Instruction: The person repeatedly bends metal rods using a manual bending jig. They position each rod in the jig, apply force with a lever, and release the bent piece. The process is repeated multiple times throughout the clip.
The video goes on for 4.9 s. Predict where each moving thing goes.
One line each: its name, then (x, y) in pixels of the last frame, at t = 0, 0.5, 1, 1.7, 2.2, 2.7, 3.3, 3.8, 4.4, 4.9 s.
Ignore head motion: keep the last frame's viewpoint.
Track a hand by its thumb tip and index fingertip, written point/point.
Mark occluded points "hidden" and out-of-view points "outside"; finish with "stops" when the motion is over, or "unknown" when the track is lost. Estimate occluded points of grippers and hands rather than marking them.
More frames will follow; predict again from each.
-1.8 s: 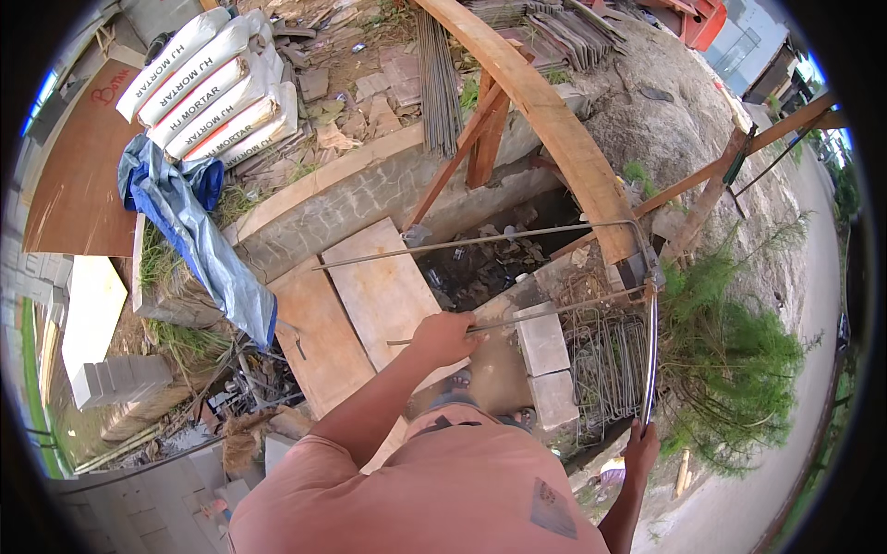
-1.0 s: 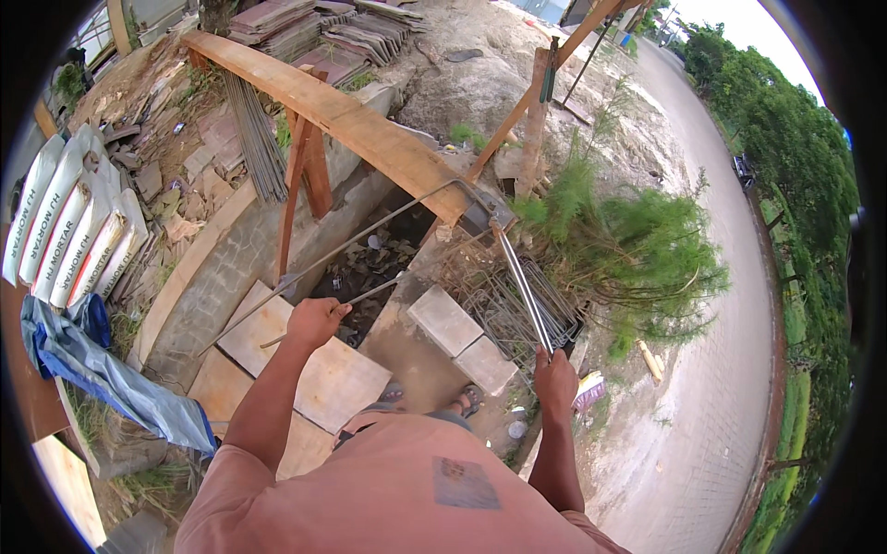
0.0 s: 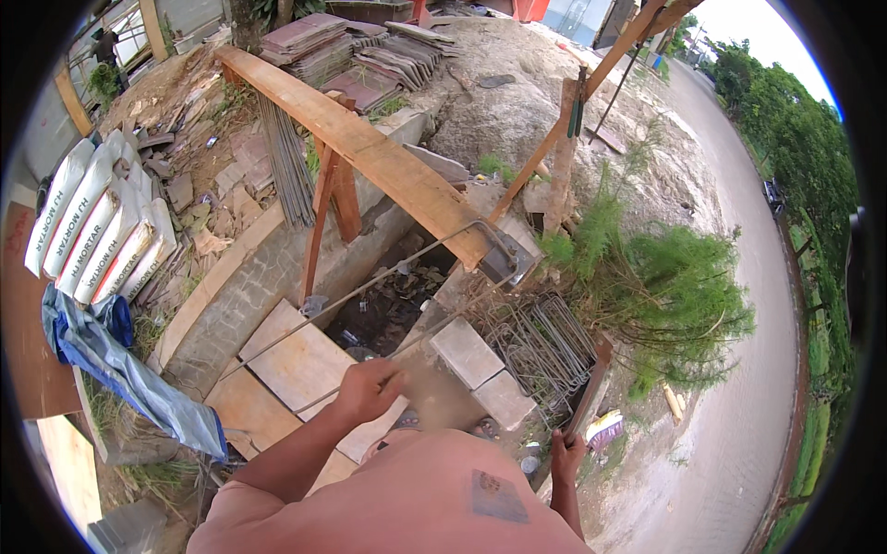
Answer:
bent steel rod: (374, 281) (374, 281) (374, 281) (340, 90) (541, 100) (571, 269) (511, 219) (423, 187) (460, 238) (438, 188)
steel rebar bending lever: (589, 392) (461, 363) (342, 387) (511, 154) (720, 231) (710, 353) (629, 338) (561, 288) (503, 315) (558, 246)
left hand: (404, 378)/(402, 375) (358, 428)/(354, 435) (240, 373)/(243, 350) outside (572, 158)/(557, 162) (626, 285)/(615, 274) (600, 56)/(586, 9) (480, 103)/(422, 110) (381, 298)/(319, 292) (322, 83)/(301, 118)
right hand: (557, 430)/(561, 443) (477, 380)/(481, 366) (358, 396)/(354, 382) (470, 231)/(478, 221) (690, 220)/(679, 213) (700, 375)/(709, 367) (613, 353)/(615, 356) (565, 291)/(570, 283) (492, 340)/(493, 337) (560, 264)/(565, 256)

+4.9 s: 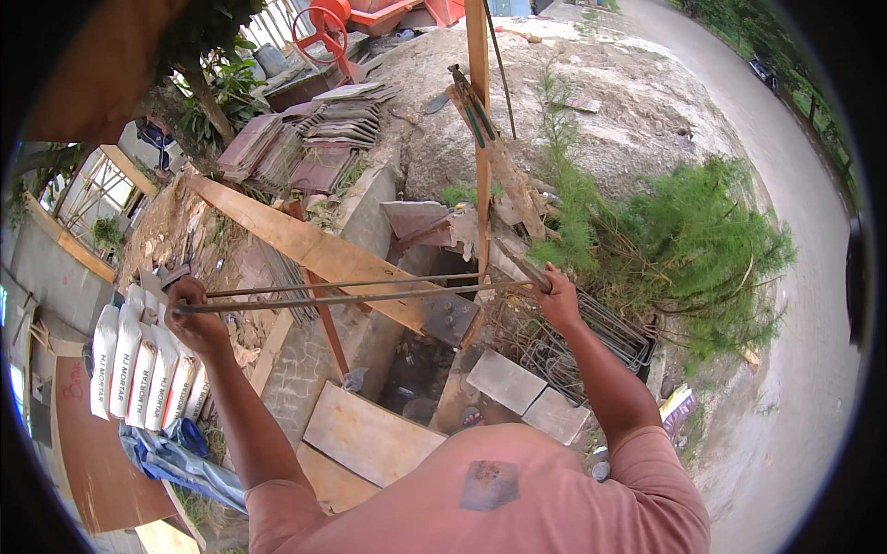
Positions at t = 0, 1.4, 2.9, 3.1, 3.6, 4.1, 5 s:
bent steel rod: (346, 285) (417, 282) (425, 290) (425, 290) (427, 292) (428, 284) (423, 266)
steel rebar bending lever: (524, 267) (536, 338) (553, 302) (555, 301) (560, 307) (564, 319) (512, 400)
left hand: (172, 308)/(194, 309) (348, 255)/(326, 247) (345, 254)/(322, 242) (344, 255)/(321, 243) (343, 252)/(320, 241) (341, 248)/(319, 237) (344, 243)/(324, 232)
right hand: (533, 286)/(536, 274) (527, 362)/(536, 362) (565, 299)/(564, 290) (573, 286)/(572, 277) (591, 256)/(601, 254) (620, 284)/(619, 282) (531, 469)/(541, 475)

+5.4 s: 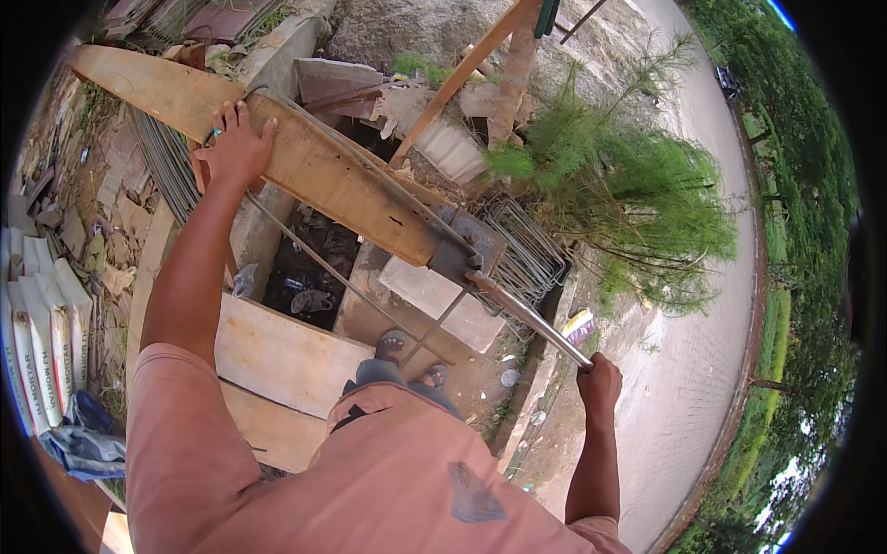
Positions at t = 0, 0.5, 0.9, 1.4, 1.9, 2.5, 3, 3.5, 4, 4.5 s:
bent steel rod: (367, 166) (367, 164) (360, 163) (326, 156) (320, 150) (416, 115) (364, 185) (365, 185) (344, 177) (351, 192)
steel rebar bending lever: (534, 319) (549, 320) (401, 286) (374, 296) (537, 181) (637, 147) (517, 185) (498, 195) (548, 253) (536, 267)
left hand: (270, 124)/(237, 103) (270, 117)/(238, 98) (269, 117)/(235, 99) (187, 228)/(184, 224) (228, 99)/(207, 94) (227, 53)/(218, 64) (218, 122)/(206, 125) (224, 118)/(208, 118) (233, 108)/(220, 111) (224, 103)/(204, 106)
right hand: (583, 362)/(592, 369) (546, 349)/(550, 358) (441, 348)/(443, 345) (468, 344)/(473, 339) (506, 303)/(508, 315) (576, 239)/(576, 260) (497, 275)/(500, 293) (491, 282)/(494, 299) (559, 301)/(567, 310) (599, 262)/(610, 259)

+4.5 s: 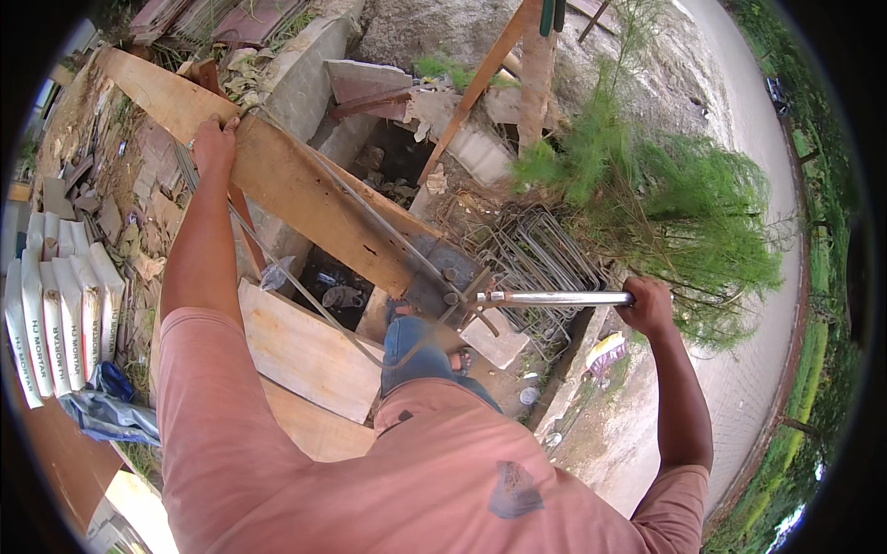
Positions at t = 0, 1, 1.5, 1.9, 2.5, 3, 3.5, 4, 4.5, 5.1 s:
bent steel rod: (363, 204) (365, 207) (366, 199) (359, 179) (360, 182) (362, 180) (362, 178) (367, 160) (372, 151) (365, 195)
steel rebar bending lever: (547, 298) (562, 265) (550, 262) (542, 293) (542, 324) (541, 323) (539, 322) (539, 319) (489, 372) (579, 343)
left hand: (234, 118)/(217, 121) (234, 122)/(219, 122) (232, 114)/(216, 115) (229, 106)/(216, 110) (233, 110)/(220, 112) (236, 110)/(221, 110) (237, 109)/(224, 108) (237, 101)/(229, 98) (243, 99)/(237, 97) (279, 176)/(272, 158)
right hand: (618, 299)/(630, 296) (604, 223)/(623, 220) (612, 217)/(608, 214) (618, 295)/(621, 297) (611, 340)/(617, 357) (610, 342)/(617, 358) (608, 348)/(615, 365) (606, 366)/(611, 369) (507, 452)/(512, 461) (560, 402)/(563, 415)

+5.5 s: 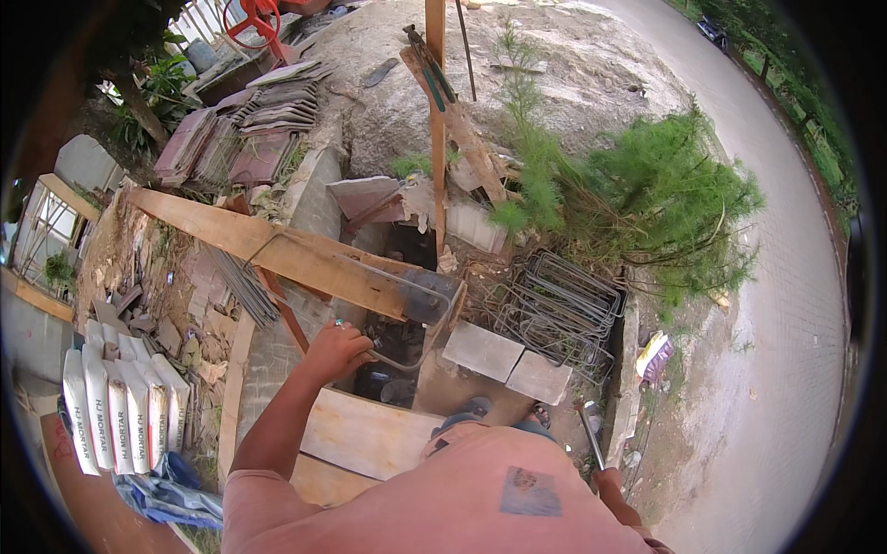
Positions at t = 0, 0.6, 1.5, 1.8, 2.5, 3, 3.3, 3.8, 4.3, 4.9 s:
bent steel rod: (363, 269) (373, 401) (396, 395) (399, 398) (396, 406) stops
steel rebar bending lever: (593, 440) (612, 392) (557, 323) (545, 318) (532, 361) (530, 354) (584, 319) (562, 242) (548, 235) (576, 240)
left hand: (370, 359)/(368, 346) (348, 300)/(337, 318) (366, 304)/(360, 324) (369, 304)/(365, 324) (370, 304)/(365, 326) (371, 306)/(365, 329) (372, 304)/(367, 325) stops
right hand: (595, 473)/(604, 475) (620, 430)/(626, 431) (591, 362)/(602, 375) (591, 351)/(607, 357) (588, 389)/(607, 383) (580, 387)/(599, 380) (591, 331)/(606, 316) (551, 269)/(563, 244) (554, 250)/(564, 231) (565, 266)/(574, 244)

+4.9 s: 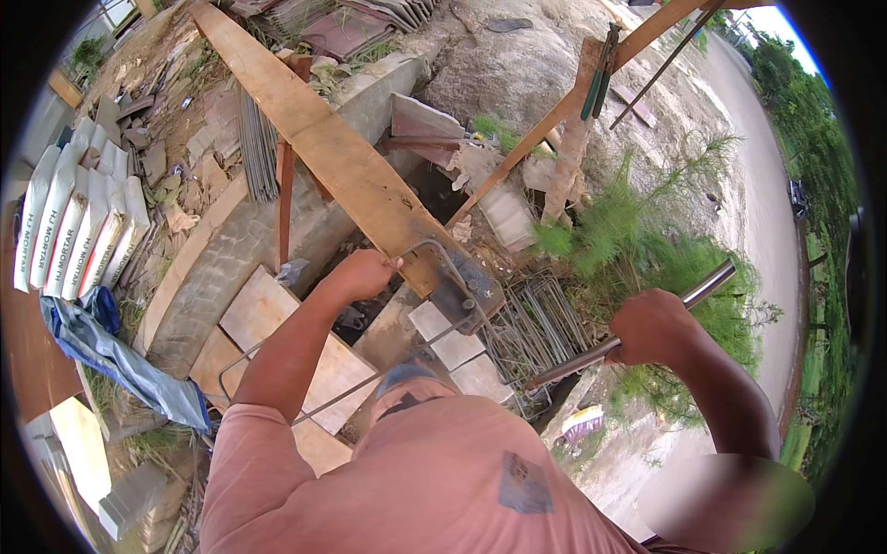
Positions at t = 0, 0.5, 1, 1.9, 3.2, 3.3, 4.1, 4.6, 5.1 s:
bent steel rod: (371, 378) (371, 379) (370, 379) (371, 373) (370, 375) (370, 375) (350, 327) (325, 322) (331, 309)
steel rebar bending lever: (631, 334) (612, 325) (623, 346) (546, 346) (562, 289) (562, 289) (534, 263) (529, 254) (525, 341)
left hand: (401, 258)/(380, 276) (400, 260)/(376, 279) (398, 260)/(377, 278) (397, 257)/(376, 270) (398, 255)/(379, 270) (398, 255)/(378, 271) (337, 368)/(311, 328) (303, 369)/(295, 370) (307, 357)/(297, 356)
right hand: (609, 350)/(625, 334) (597, 346)/(616, 334) (606, 365)/(623, 351) (559, 377)/(573, 374) (580, 294)/(586, 285) (579, 295)/(586, 286) (596, 261)/(603, 256) (596, 257)/(602, 254) (557, 391)/(568, 394)

